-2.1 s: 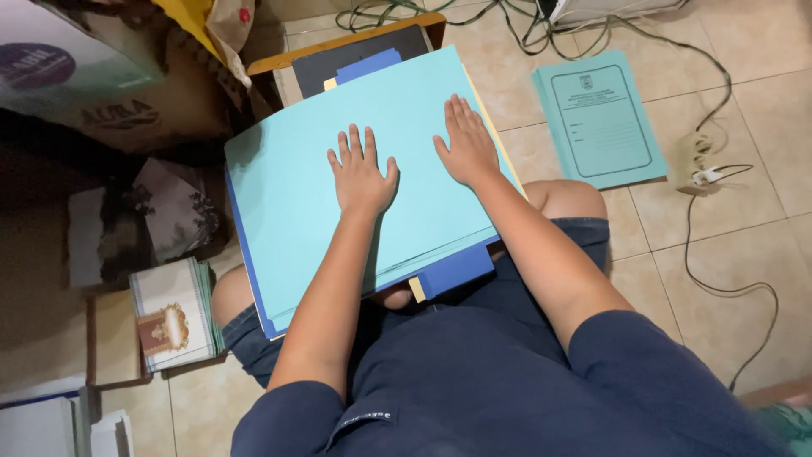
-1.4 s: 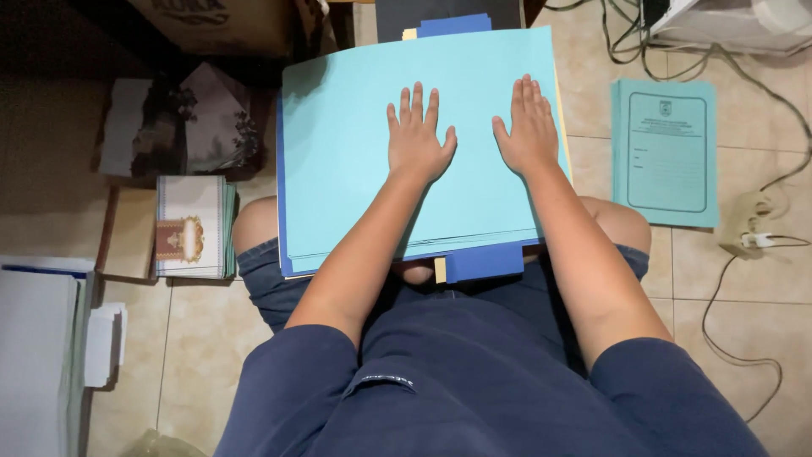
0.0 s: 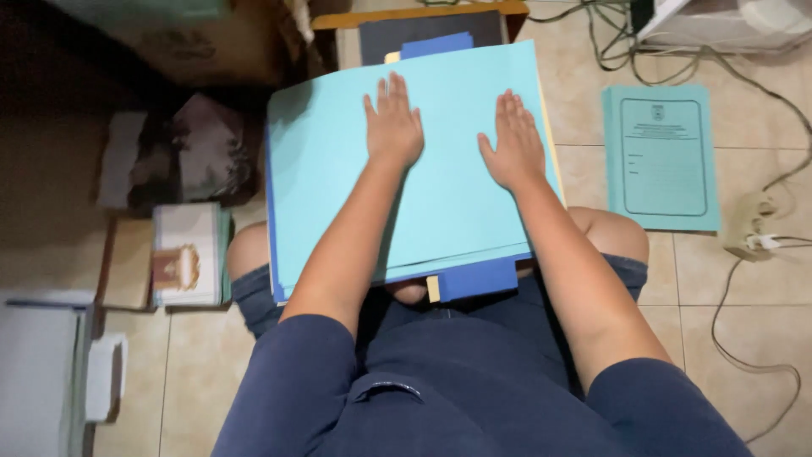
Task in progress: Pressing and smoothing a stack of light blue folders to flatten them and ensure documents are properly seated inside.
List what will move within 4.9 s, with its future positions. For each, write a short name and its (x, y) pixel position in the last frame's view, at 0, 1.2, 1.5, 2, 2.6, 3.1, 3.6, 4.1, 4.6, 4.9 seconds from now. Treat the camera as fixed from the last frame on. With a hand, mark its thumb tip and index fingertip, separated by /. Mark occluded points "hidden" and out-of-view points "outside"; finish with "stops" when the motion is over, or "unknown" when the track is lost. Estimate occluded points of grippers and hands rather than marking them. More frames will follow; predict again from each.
left hand: (414, 110)/(396, 79) (409, 96)/(390, 70) (434, 188)/(417, 154) (414, 133)/(394, 102) (422, 145)/(404, 112) (429, 142)/(409, 107) stops
right hand: (483, 134)/(505, 97) (480, 135)/(502, 101) (475, 137)/(497, 105) (482, 143)/(505, 106) (489, 134)/(508, 102) (637, 165)/(639, 160) (628, 201)/(644, 197) (616, 203)/(643, 189) (626, 203)/(643, 194) (621, 201)/(642, 196)

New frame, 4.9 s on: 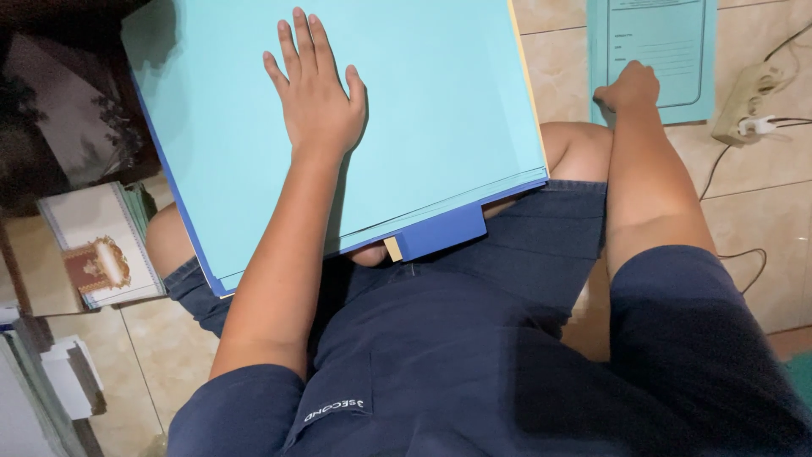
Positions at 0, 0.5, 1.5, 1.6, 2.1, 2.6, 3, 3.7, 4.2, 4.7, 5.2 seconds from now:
light blue folder with printed cover: (655, 34) (659, 24) (661, 35) (660, 33) (655, 31) (653, 32) (656, 31) (658, 33) (377, 199) (404, 104) (308, 135)
left hand: (347, 73)/(308, 19) (348, 72)/(308, 18) (350, 70)/(311, 18) (351, 71)/(313, 20) (349, 73)/(312, 22) (350, 72)/(312, 21) (351, 71)/(314, 19) (353, 69)/(316, 19) (344, 64)/(304, 20) (343, 59)/(301, 11) (341, 54)/(290, 14)
right hand: (599, 95)/(623, 86) (621, 82)/(627, 81) (627, 123)/(630, 118) (619, 125)/(618, 123) (599, 117)/(613, 100) (589, 117)/(618, 93) (595, 114)/(615, 98) (617, 98)/(623, 98) (508, 117)/(505, 102) (540, 108)/(569, 87) (501, 112)/(505, 66)

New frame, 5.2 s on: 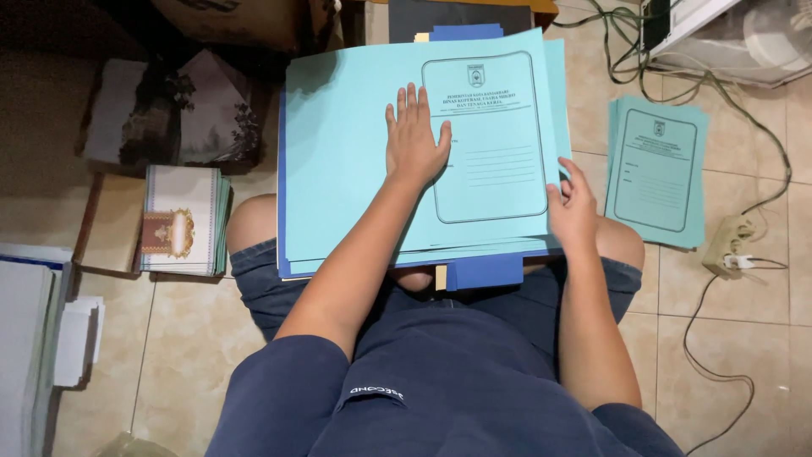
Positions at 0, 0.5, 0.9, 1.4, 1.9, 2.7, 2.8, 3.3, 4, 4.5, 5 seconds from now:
light blue folder with printed cover: (486, 136) (484, 138) (483, 138) (482, 139) (481, 138) (470, 128) (441, 138) (411, 151) (421, 149) stops
left hand: (445, 125)/(418, 92) (446, 132)/(420, 92) (451, 136)/(429, 95) (453, 136)/(428, 96) (452, 134)/(425, 96) (432, 128)/(422, 91) (416, 126)/(412, 88) (238, 128)/(247, 118) (428, 109)/(416, 79) (428, 201)/(421, 165) (434, 108)/(420, 79)
right hand: (551, 191)/(561, 161) (548, 192)/(557, 164) (549, 192)/(555, 164) (548, 192)/(555, 165) (526, 195)/(541, 165) (471, 162)/(476, 147) (440, 182)/(442, 149) (436, 179)/(440, 146) (444, 174)/(439, 144) stops

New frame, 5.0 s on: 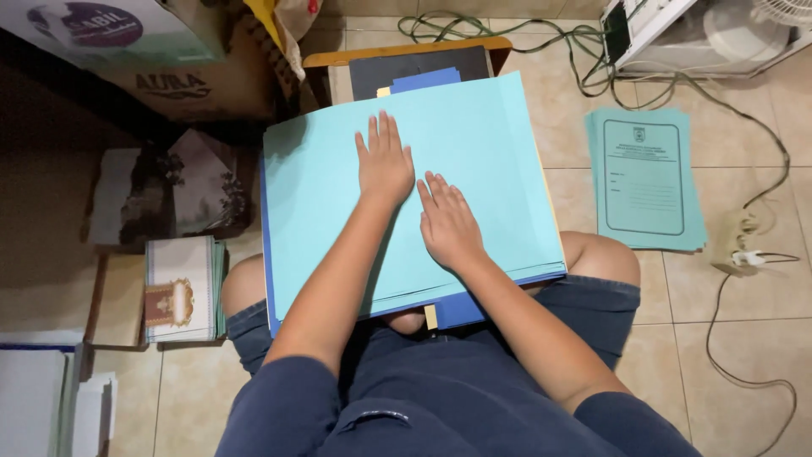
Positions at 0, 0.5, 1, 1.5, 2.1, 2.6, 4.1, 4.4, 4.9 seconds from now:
left hand: (406, 148)/(390, 122) (400, 184)/(390, 156) (402, 183)/(393, 153) (406, 183)/(397, 155) (410, 187)/(394, 155) (413, 185)/(397, 152) (416, 186)/(400, 153) (409, 183)/(389, 153) (370, 163)/(364, 138)
right hand: (425, 213)/(419, 181) (483, 216)/(479, 186) (513, 247)/(532, 213) (545, 240)/(541, 217) (484, 175)/(500, 146) (483, 177)/(498, 145) (470, 94)/(488, 70) (479, 143)/(498, 114) (387, 233)/(388, 191)

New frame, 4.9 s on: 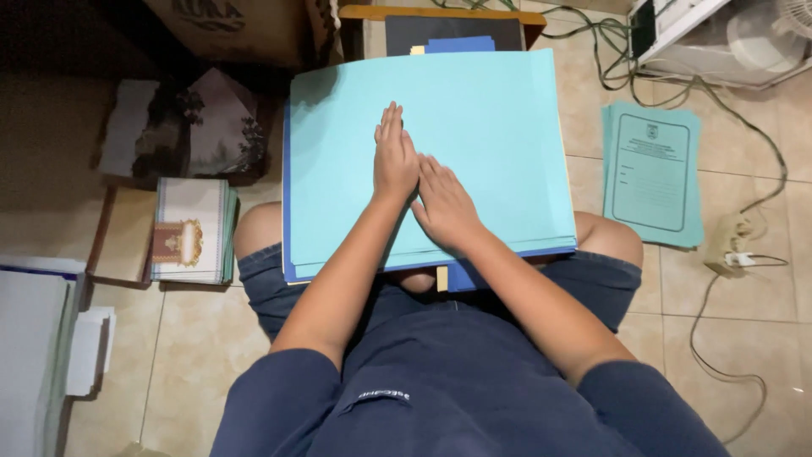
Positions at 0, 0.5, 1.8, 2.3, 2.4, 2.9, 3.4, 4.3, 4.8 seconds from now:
left hand: (403, 133)/(400, 108) (430, 167)/(427, 141) (434, 159)/(425, 132) (403, 138)/(401, 114) (399, 138)/(397, 113) (428, 151)/(424, 127) (431, 156)/(424, 128) (430, 153)/(423, 126) (406, 141)/(406, 114)
right hand: (411, 202)/(416, 163) (442, 118)/(460, 89) (506, 142)/(532, 122) (421, 207)/(421, 172) (417, 174)/(411, 142) (504, 101)/(526, 77) (522, 192)/(536, 164) (505, 148)/(524, 124) (415, 176)/(411, 141)

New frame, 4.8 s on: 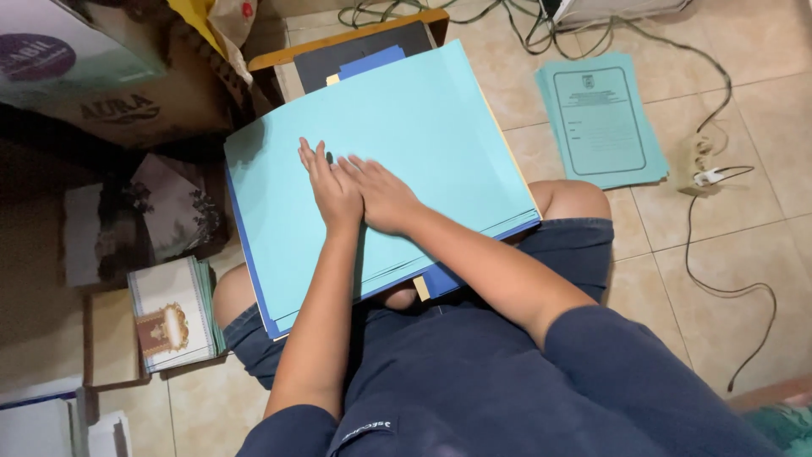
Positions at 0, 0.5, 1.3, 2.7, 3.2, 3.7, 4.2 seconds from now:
left hand: (333, 168)/(323, 142) (344, 170)/(338, 148) (344, 109)/(315, 85) (346, 162)/(329, 141) (347, 168)/(332, 144) (359, 164)/(342, 142) (370, 175)/(356, 151)
right hand: (354, 199)/(338, 166) (441, 122)/(464, 92) (436, 131)/(458, 95) (336, 143)/(328, 113) (395, 235)/(375, 205) (353, 116)/(342, 79) (434, 137)/(452, 109)

